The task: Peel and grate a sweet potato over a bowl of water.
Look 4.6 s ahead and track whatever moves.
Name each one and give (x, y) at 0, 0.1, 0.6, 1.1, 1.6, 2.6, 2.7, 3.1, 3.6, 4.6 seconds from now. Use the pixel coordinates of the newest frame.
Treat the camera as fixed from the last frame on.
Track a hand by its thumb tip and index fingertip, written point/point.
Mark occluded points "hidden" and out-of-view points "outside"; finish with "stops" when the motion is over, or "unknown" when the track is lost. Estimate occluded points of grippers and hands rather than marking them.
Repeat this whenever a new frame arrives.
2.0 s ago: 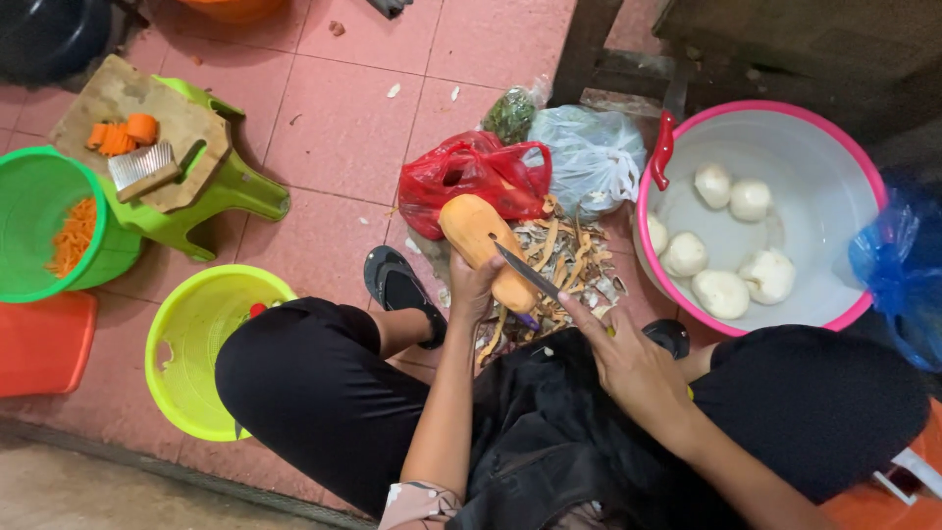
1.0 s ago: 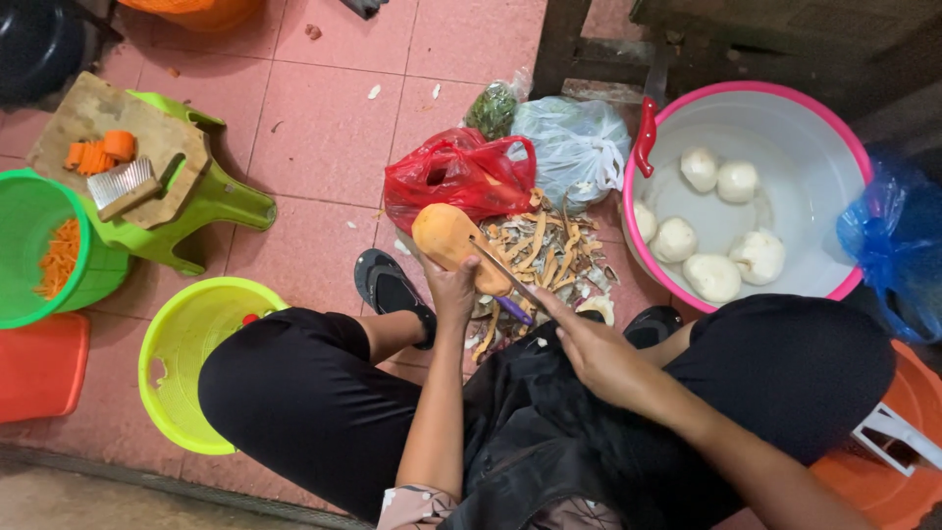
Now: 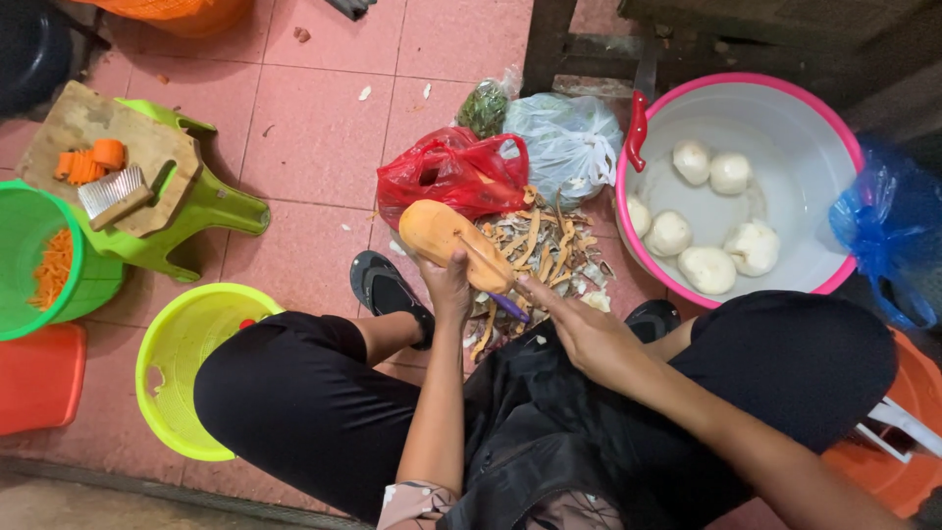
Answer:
peeled orange sweet potato: (450, 243) (449, 243) (453, 243) (453, 247) (460, 250) (479, 279) (482, 278) (489, 302) (493, 288) (491, 270)
yellow-handled knife: (536, 299) (540, 300) (560, 294) (546, 305) (579, 281) (661, 276) (670, 272) (693, 271) (678, 241) (539, 280)
left hand: (466, 252)/(421, 231) (463, 251)/(421, 231) (472, 249)/(433, 229) (469, 253)/(427, 231) (479, 254)/(449, 229) (478, 250)/(491, 241) (474, 234)/(486, 255) (512, 266)/(513, 281) (497, 243)/(526, 265) (442, 275)/(493, 238)
right hand: (557, 321)/(522, 277) (568, 323)/(529, 283) (580, 311)/(527, 276) (563, 324)/(521, 282) (588, 278)/(533, 262) (687, 257)/(582, 258) (690, 252)/(583, 260) (696, 252)/(594, 280) (702, 248)/(614, 234) (549, 296)/(525, 252)

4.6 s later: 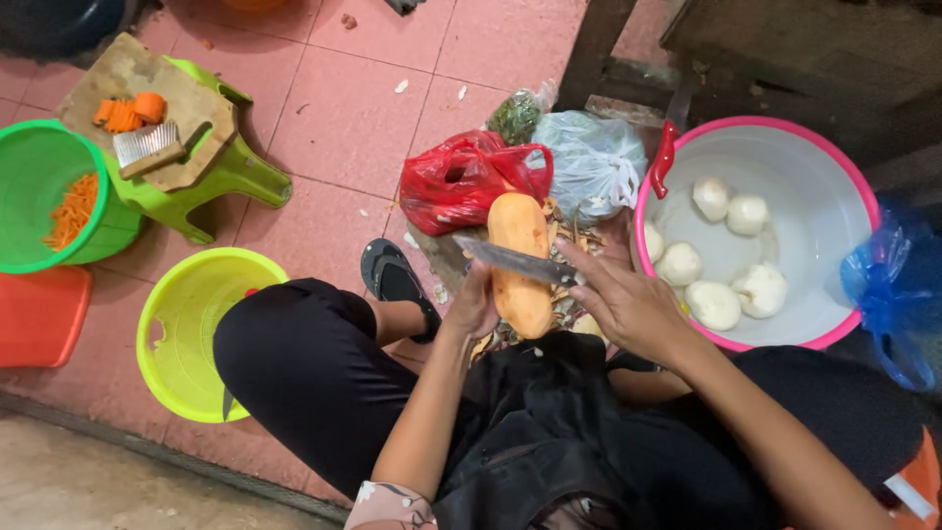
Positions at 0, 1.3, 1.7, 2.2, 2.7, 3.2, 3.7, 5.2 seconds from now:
peeled orange sweet potato: (520, 262) (518, 257) (502, 238) (509, 256) (509, 253) (484, 236) (489, 231) (470, 220)
yellow-handled knife: (570, 275) (548, 268) (634, 236) (532, 302) (530, 294) (600, 273) (641, 319) (638, 316)
left hand: (473, 258)/(524, 232) (537, 291)/(508, 237) (463, 239)/(501, 222) (463, 236)/(517, 234) (461, 231)/(515, 227) (449, 252)/(457, 208) (525, 296)/(451, 199) (514, 281)/(427, 204)
right hand: (578, 292)/(559, 247) (560, 277)/(535, 250) (641, 245)/(610, 246) (543, 315)/(524, 269) (533, 310)/(515, 274) (621, 288)/(595, 256) (634, 333)/(643, 288) (626, 331)/(650, 276)

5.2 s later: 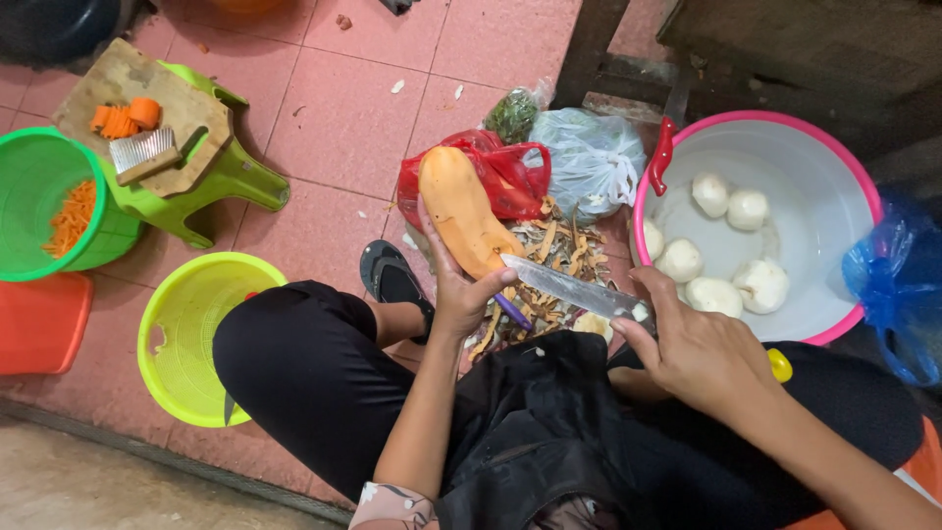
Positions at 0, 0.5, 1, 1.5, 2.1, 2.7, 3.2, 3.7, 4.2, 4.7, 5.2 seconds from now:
peeled orange sweet potato: (467, 215) (479, 217) (487, 221) (488, 223) (524, 240) (544, 264) (537, 276) (536, 259) (529, 253) (522, 242) (522, 253)
yellow-handled knife: (636, 309) (634, 308) (602, 326) (624, 302) (545, 288) (562, 280) (551, 265) (589, 255) (573, 275) (563, 258) (549, 270)
left hand: (511, 276)/(423, 200) (510, 274)/(434, 198) (518, 275)/(445, 201) (523, 281)/(456, 205) (533, 330)/(497, 234) (540, 303)/(525, 240) (530, 282)/(520, 243) (546, 299)/(508, 216) (555, 293)/(502, 216) (542, 280)/(496, 224) (537, 297)/(514, 258)
right hand: (623, 325)/(647, 269) (622, 324)/(638, 273) (602, 333)/(604, 305) (607, 318)/(633, 261) (545, 305)/(528, 258) (559, 299)/(571, 241) (553, 283)/(548, 242) (592, 246)/(579, 212) (571, 291)/(568, 227) (562, 272)/(566, 211) (550, 284)/(560, 233)

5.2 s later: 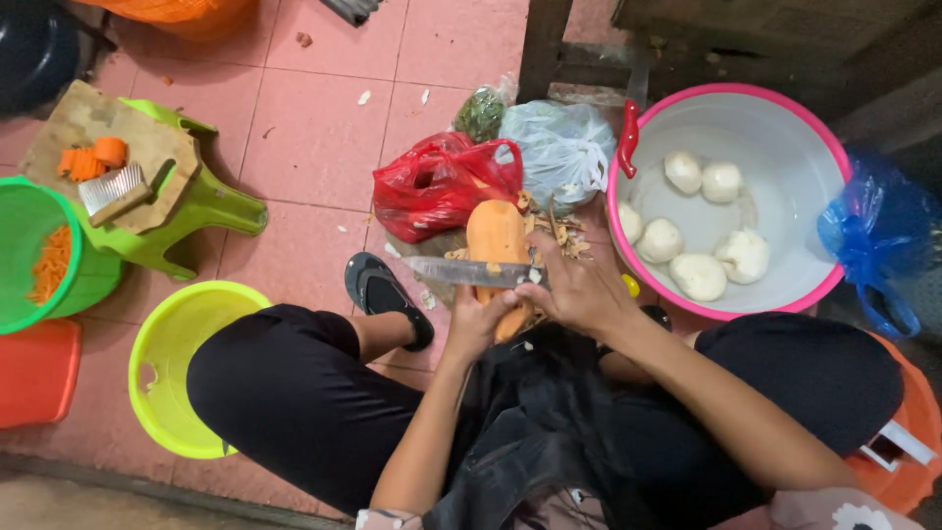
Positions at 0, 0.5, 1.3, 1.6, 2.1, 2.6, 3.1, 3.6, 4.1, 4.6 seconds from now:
peeled orange sweet potato: (499, 261) (499, 272) (498, 269) (507, 285) (498, 268) (499, 276) (493, 277) (491, 275) stops
yellow-handled knife: (524, 275) (562, 241) (576, 218) (555, 263) (523, 291) (513, 273) (510, 280) (511, 279) (503, 268) (504, 248)
left hand: (518, 303)/(492, 266) (517, 297)/(484, 253) (519, 306)/(481, 243) (526, 314)/(499, 271) (540, 331)/(513, 289) (541, 306)/(502, 269) (534, 297)/(485, 261) (526, 288)/(474, 259) (515, 285)/(477, 254) (521, 284)/(481, 245)
right hand: (526, 290)/(532, 238) (559, 254)/(577, 213) (581, 232)/(600, 205) (544, 273)/(564, 226) (522, 311)/(516, 256) (517, 291)/(515, 261) (515, 291)/(508, 239) (503, 289)/(498, 252) (504, 281)/(505, 247) (515, 268)/(510, 247)

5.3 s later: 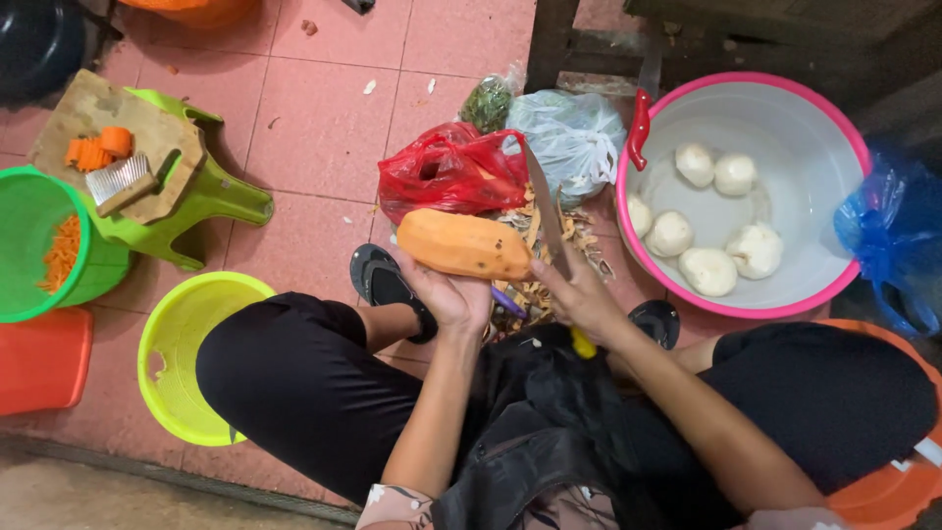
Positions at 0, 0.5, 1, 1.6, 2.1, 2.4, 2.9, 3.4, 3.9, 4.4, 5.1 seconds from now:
peeled orange sweet potato: (465, 244) (547, 306) (519, 267) (514, 279) (504, 270) (497, 268) (475, 263) (472, 259) (468, 252) (470, 258) (464, 252)
yellow-handled knife: (553, 244) (568, 215) (547, 275) (547, 272) (542, 258) (530, 248) (592, 281) (601, 291) (548, 298) (604, 295) (557, 305)
left hand: (391, 252)/(422, 219) (539, 315)/(550, 278) (528, 303)/(514, 270) (536, 297)/(518, 267) (530, 273)/(504, 251) (512, 279)/(492, 257) (488, 278)/(466, 246) (504, 277)/(468, 240) (489, 263)/(450, 239) (504, 277)/(460, 233) (489, 263)/(448, 232)
right hand: (538, 264)/(539, 252) (546, 248)/(545, 222) (535, 290)/(569, 249) (528, 287)/(567, 257) (525, 272)/(562, 243) (537, 241)/(530, 224) (569, 292)/(598, 241) (581, 305)/(609, 253) (554, 305)/(553, 302) (584, 304)/(612, 264) (553, 311)/(566, 301)

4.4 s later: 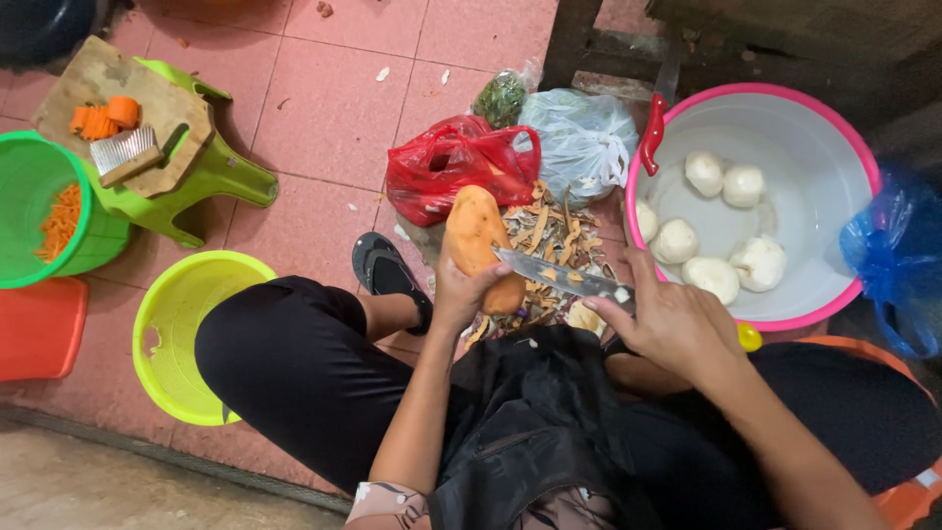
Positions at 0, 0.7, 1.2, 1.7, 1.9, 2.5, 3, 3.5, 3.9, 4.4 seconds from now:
peeled orange sweet potato: (483, 247) (477, 241) (517, 262) (497, 253) (496, 254) (490, 256) (489, 256) (488, 259) (499, 261) (514, 270)
yellow-handled knife: (618, 294) (567, 301) (544, 276) (628, 284) (620, 283) (596, 288) (599, 294) (587, 298) (556, 286) (562, 208)
left hand: (516, 269)/(475, 221) (502, 254)/(462, 220) (529, 300)/(512, 254) (506, 258)/(479, 215) (510, 259)/(484, 224) (507, 250)/(478, 224) (514, 269)/(482, 225) (496, 258)/(473, 229) (513, 281)/(484, 229) (545, 292)/(499, 236)
right hand: (598, 302)/(628, 264) (564, 307)/(577, 298) (540, 293)/(532, 244) (621, 302)/(634, 249) (608, 298)/(623, 242) (584, 299)/(602, 254) (585, 307)/(606, 256) (572, 306)/(591, 266) (553, 296)/(556, 234) (582, 234)/(569, 194)

